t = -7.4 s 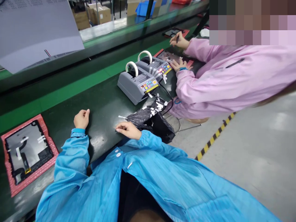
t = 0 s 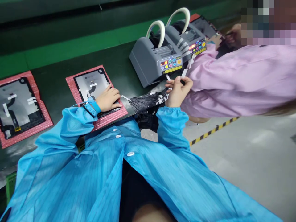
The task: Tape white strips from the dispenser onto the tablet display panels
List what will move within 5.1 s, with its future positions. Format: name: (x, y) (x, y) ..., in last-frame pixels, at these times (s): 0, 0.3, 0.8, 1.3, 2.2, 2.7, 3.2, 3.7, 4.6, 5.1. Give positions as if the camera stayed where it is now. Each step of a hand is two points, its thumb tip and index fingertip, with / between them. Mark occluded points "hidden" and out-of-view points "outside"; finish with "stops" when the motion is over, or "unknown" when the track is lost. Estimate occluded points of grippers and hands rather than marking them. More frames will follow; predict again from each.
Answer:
white tape strip: (168, 78) (166, 77) (117, 92) (112, 90) (111, 91) stops
white tape strip: (184, 73) (184, 70) (124, 74) (120, 75) (116, 77) (117, 77) (112, 87) (111, 88) (111, 89) (28, 101)
left hand: (123, 105)/(120, 100) (123, 97)/(121, 93) (119, 88)/(115, 91) (110, 90)/(109, 93) (108, 90)/(107, 94) (106, 88)/(104, 87) (107, 86)/(107, 88) (107, 86)/(106, 90) (108, 87)/(106, 87) (103, 95)/(100, 89)
right hand: (180, 76)/(177, 77) (170, 75)/(177, 73) (116, 90)/(124, 79) (111, 90)/(119, 79) (115, 91)/(116, 80) (115, 87)/(117, 81) (116, 88)/(114, 88) (110, 87)/(113, 88) (114, 88)/(117, 89) (119, 90)/(114, 89)

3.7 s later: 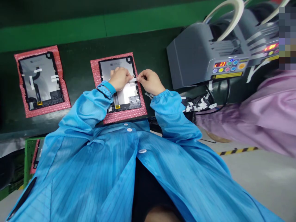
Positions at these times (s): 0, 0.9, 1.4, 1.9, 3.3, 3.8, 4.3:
tablet display panel on pink bubble wrap: (118, 85) (118, 85) (118, 85) (117, 88) (12, 92) (9, 92) outside
white tape strip: (134, 80) (134, 81) (51, 78) stops
left hand: (131, 77)/(129, 81) (132, 79)/(130, 77) (125, 86)/(123, 79) (98, 87)/(99, 87) (26, 90)/(27, 88) (27, 90)/(25, 93) (22, 79)/(9, 71)
right hand: (135, 79)/(137, 80) (138, 80)/(141, 82) (144, 85)/(138, 82) (138, 78)/(136, 79) (63, 81)/(63, 83) (72, 91)/(72, 92) (144, 92)/(146, 95)

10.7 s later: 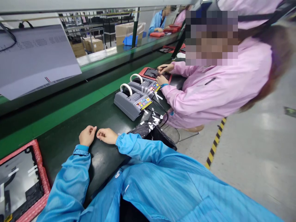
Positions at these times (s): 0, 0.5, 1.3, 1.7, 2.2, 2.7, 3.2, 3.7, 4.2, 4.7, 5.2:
tablet display panel on pink bubble wrap: (155, 75) (155, 75) (155, 75) (155, 75) (155, 75) (155, 75) (155, 75) (155, 75) (155, 75) (139, 69) (126, 65)
white tape strip: hidden hidden hidden (146, 112) (146, 112) (145, 112) (146, 112) (154, 112) (172, 104) (180, 91) (178, 93)
left hand: (94, 128)/(94, 132) (94, 128)/(94, 132) (94, 128)/(94, 132) (94, 127)/(93, 131) (94, 127)/(94, 131) (94, 128)/(94, 131) (94, 128)/(94, 131) (99, 123)/(98, 127) (116, 84)/(114, 86) unknown
right hand: (98, 137)/(98, 138) (98, 138)/(98, 138) (98, 138)/(98, 138) (97, 137)/(97, 137) (137, 121)/(138, 123) (146, 110)/(146, 115) (145, 111)/(146, 114) (156, 115)/(155, 118) (172, 109)/(171, 111) (178, 99)/(180, 98) (176, 100)/(178, 99)

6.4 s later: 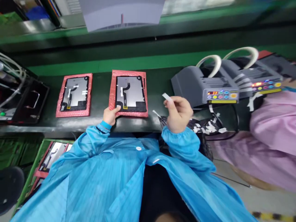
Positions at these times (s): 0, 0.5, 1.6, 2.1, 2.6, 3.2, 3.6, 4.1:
tablet display panel on pink bubble wrap: (129, 94) (128, 100) stops
white tape strip: (166, 97) (129, 92) hidden hidden hidden (127, 93) (127, 93) hidden
white tape strip: hidden hidden (210, 108) (228, 108) (241, 109) (162, 88) (156, 90) (151, 91)
white tape strip: hidden hidden hidden hidden (212, 106) (148, 101) (144, 101) (144, 102)
left hand: (123, 106)/(118, 105) (112, 101)/(110, 99) (128, 96)/(129, 91) (134, 95)/(135, 93) (141, 97)/(142, 95) (145, 99)/(141, 102) (141, 99)/(138, 102) (140, 101)/(137, 104)
right hand: (168, 100)/(166, 103) (132, 92)/(133, 94) (202, 106)/(195, 114) (227, 108)/(220, 114) (219, 107)/(232, 110) (149, 97)/(160, 93) (143, 97)/(152, 92) (143, 101)/(149, 94)

